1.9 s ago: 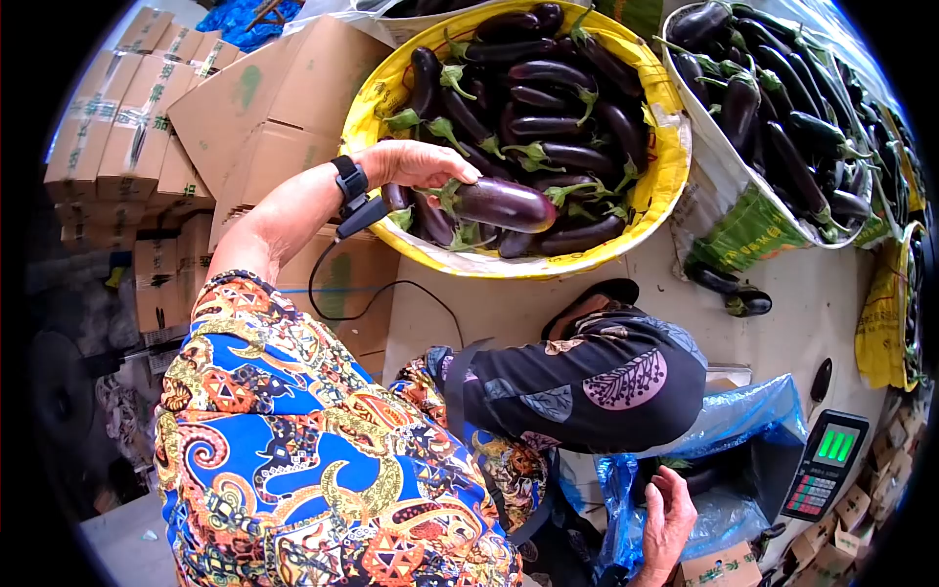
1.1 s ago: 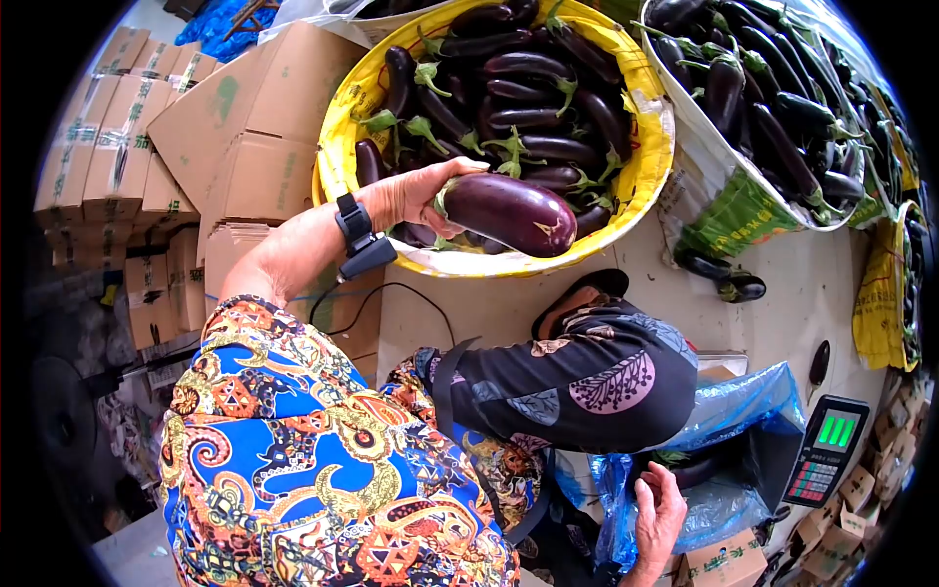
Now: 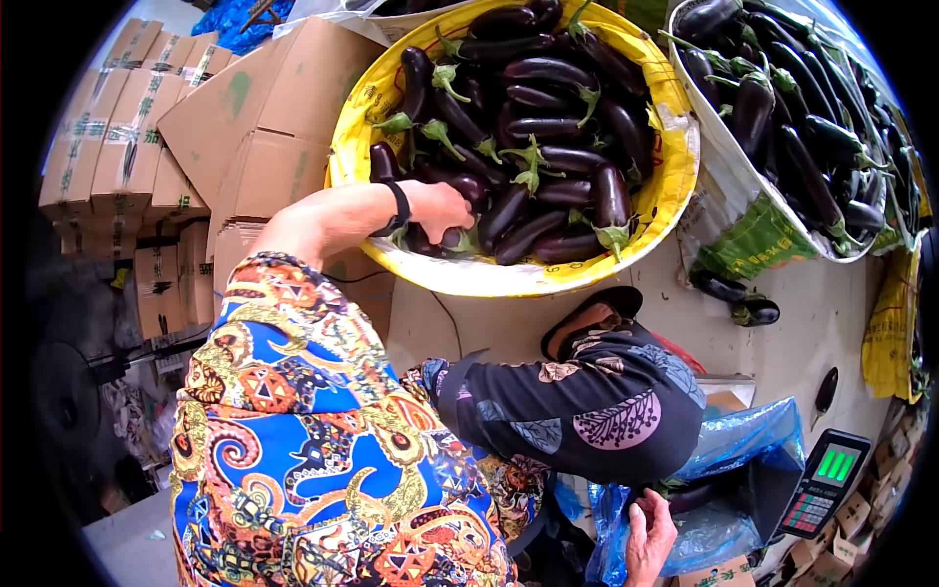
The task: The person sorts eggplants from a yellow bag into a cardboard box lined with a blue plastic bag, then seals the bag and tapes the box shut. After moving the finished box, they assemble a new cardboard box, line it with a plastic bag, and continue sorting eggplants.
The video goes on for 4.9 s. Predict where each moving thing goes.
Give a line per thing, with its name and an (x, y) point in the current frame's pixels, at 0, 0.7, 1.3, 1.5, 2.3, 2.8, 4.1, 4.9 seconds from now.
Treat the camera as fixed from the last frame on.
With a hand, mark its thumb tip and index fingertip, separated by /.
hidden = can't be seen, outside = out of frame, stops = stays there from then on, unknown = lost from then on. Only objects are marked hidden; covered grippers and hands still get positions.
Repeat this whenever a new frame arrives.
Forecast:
slender dark eggplant: (502, 216) (521, 227) (560, 209) (564, 207) (586, 203) (594, 176) (515, 205) (515, 205)
long dark eggplant: (547, 72) (547, 72) (547, 72) (547, 72) (547, 72) (547, 72) (547, 72) (522, 131)
left hand: (436, 235)/(458, 225) (532, 207)/(538, 196) (600, 193)/(592, 182) (593, 217)/(590, 199) (606, 235)/(604, 201) (647, 159)/(629, 139) (532, 100)/(503, 74) (491, 114)/(494, 118)
right hand: (639, 506)/(652, 490) (642, 505)/(653, 489) (689, 514)/(703, 501) (684, 532)/(698, 520) (686, 535)/(699, 524) (693, 544)/(703, 536) (666, 526)/(677, 509) (679, 493)/(690, 475)

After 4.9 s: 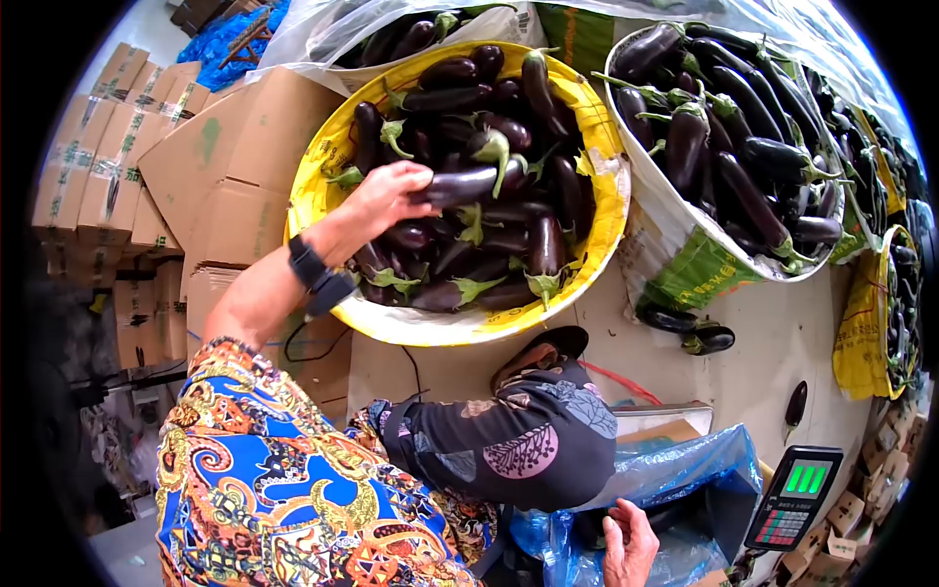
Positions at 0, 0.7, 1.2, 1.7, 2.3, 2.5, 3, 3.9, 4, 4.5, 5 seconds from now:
long dark eggplant: (459, 185) (516, 279) (505, 256) (505, 256) (505, 256) (505, 256) (505, 256) hidden hidden hidden hidden
glossy eggplant with straight stem: hidden (468, 200) (486, 201) (624, 419) (662, 398) (662, 416) (654, 531) (611, 554) (613, 554) stops
purple eggplant with curved stem: (411, 235) (411, 235) (411, 235) (411, 235) (411, 235) (416, 240) (427, 250) (652, 567) (618, 560) (633, 534) (619, 512)
left hand: (426, 173)/(431, 175) (456, 307)/(478, 284) (472, 192)/(481, 200) (578, 429)/(641, 370) (634, 363)/(647, 362) (563, 259)/(574, 266) (445, 246)/(437, 227) (628, 568)/(675, 561) (616, 549)/(635, 549) (654, 527)/(668, 521) (599, 536)/(635, 494)
right hand: (614, 519)/(626, 501) (610, 493)/(619, 472) (608, 505)/(617, 488) (698, 461)/(712, 399) (729, 426)/(711, 391) (738, 446)/(727, 404) (720, 540)/(717, 510) (634, 547)/(666, 530) (637, 545)/(671, 531) (639, 536)/(665, 527) (639, 541)/(663, 532)

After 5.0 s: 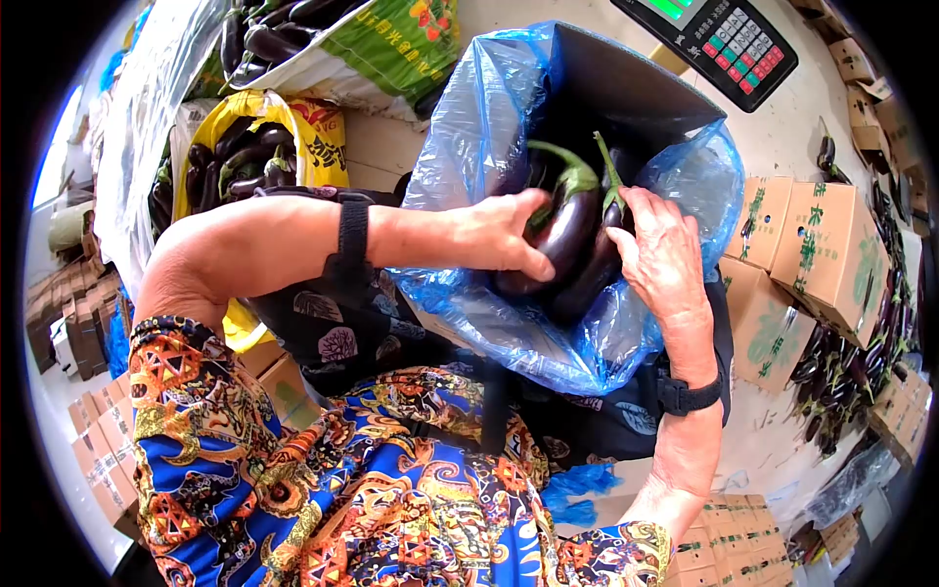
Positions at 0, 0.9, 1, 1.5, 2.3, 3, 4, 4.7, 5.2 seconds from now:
purple eggplant with curved stem: (560, 235) (546, 252) (547, 252) (542, 259) (542, 259) hidden hidden hidden hidden
blue plastic liner bag: (565, 220) (565, 220) (565, 220) (573, 214) (568, 227) (536, 238) (539, 250) (557, 220) (566, 229)
left hand: (545, 272)/(544, 202) (538, 273)/(546, 238) (543, 269)/(557, 231) (563, 82)/(564, 57) (535, 47)/(545, 37) (491, 31)/outside (401, 301)/(418, 289) (560, 272)/(567, 264) (491, 239)/(511, 230)
right hand: (619, 231)/(626, 193) (701, 209)/(720, 174) (729, 206)/(745, 181) (726, 202)/(748, 177) (759, 113)/(751, 113) (623, 315)/(637, 282) (614, 390)/(609, 376) (572, 293)/(578, 246) (602, 274)/(594, 243)

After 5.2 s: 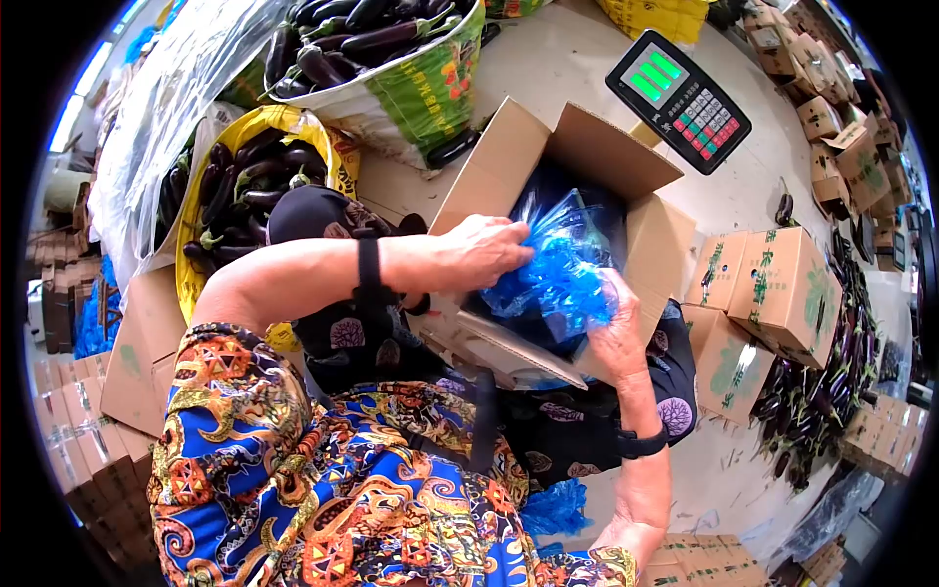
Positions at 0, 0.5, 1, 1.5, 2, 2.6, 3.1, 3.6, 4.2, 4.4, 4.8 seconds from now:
blue plastic liner bag: (555, 267) (553, 246) (564, 231) (561, 250) (559, 254) (556, 239) (565, 237) (567, 246) (551, 252) stops
left hand: (498, 266)/(515, 260) (586, 289)/(598, 281) (539, 364)/(549, 362) (569, 273)/(578, 277) (544, 254)/(553, 240) (532, 234)/(528, 231) (558, 174)/(573, 154) (553, 213)/(575, 188) (561, 235)/(584, 196) (561, 233)/(581, 198) (568, 245)/(578, 201)
right hand: (586, 294)/(581, 269) (575, 227)/(557, 206) (539, 276)/(538, 272) (528, 306)/(528, 300) (593, 236)/(584, 229) (567, 262)/(565, 249) (537, 262)/(536, 258) (527, 267)/(533, 258) (532, 365)/(538, 337) (551, 310)/(561, 285) (591, 297)/(620, 259)

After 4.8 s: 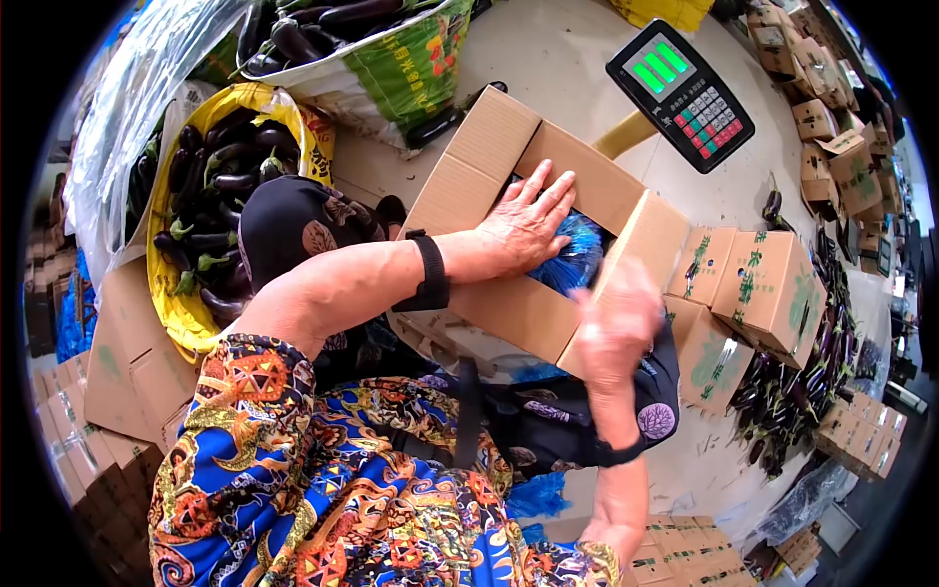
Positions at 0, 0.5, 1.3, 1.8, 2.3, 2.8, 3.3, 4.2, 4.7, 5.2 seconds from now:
brown cardboard box: (540, 238) (533, 236) (560, 206) (563, 206) (558, 211) (563, 203) (554, 217) (574, 227) (571, 224) (557, 216)
yellow tape dispenser: hidden hidden hidden hidden (622, 314) (622, 314) (622, 314) (622, 314) (672, 304) (688, 250)
left hand: (557, 240)/(570, 194) (556, 239)/(570, 193) (578, 145)/(584, 102) (586, 200)/(604, 161) (583, 194)/(599, 155) (579, 192)/(603, 150) (613, 163)/(620, 116) (614, 172)/(616, 130) (612, 170)/(614, 126) (696, 162)/(662, 182)
right hand: (581, 299)/(614, 263) (510, 357)/(591, 294) (508, 288)/(555, 229) (510, 321)/(545, 263) (699, 380)/(717, 353) (634, 185)/(671, 156) (620, 164)/(647, 146) (649, 297)/(662, 297) (671, 306)/(673, 302) (655, 279)/(698, 260)

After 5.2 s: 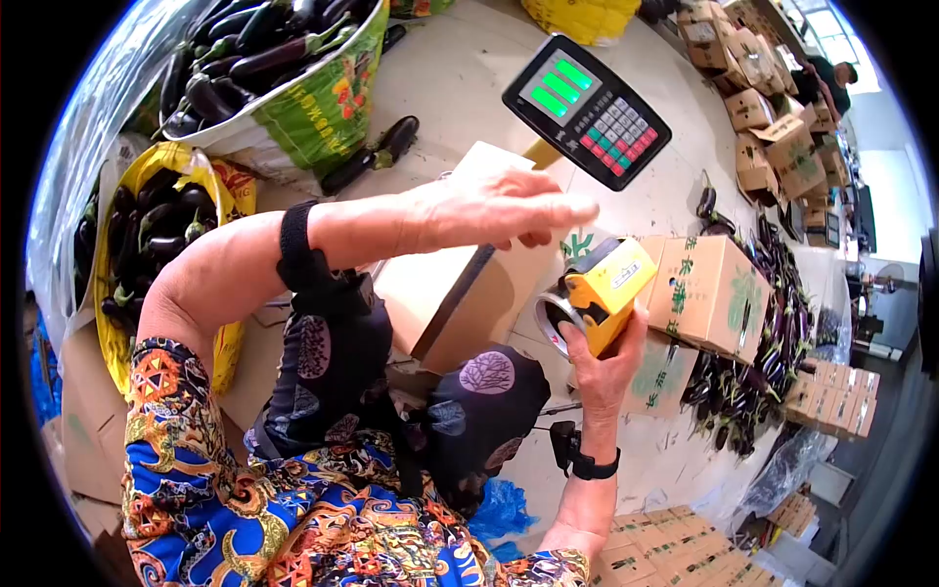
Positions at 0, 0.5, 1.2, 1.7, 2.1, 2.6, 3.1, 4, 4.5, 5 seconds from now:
yellow tape dispenser: (599, 293) (528, 264) (496, 268) (474, 265) (478, 262) (470, 255) (479, 257) (479, 263) (480, 265) (565, 338)
left hand: (589, 214)/(560, 228) (499, 211)/(486, 210) (367, 168)/(368, 188) (366, 187)/(376, 194) (370, 177)/(374, 192) (392, 200)/(386, 201) (418, 231)/(411, 229) (528, 216)/(542, 171) (525, 208)/(514, 185) (520, 198)/(529, 171)
right hand: (564, 327)/(613, 299) (508, 302)/(565, 255) (509, 308)/(534, 248) (502, 304)/(514, 237) (499, 303)/(518, 240) (495, 294)/(507, 231) (501, 296)/(512, 236) (505, 303)/(521, 243) (511, 307)/(523, 243) (563, 359)/(588, 327)

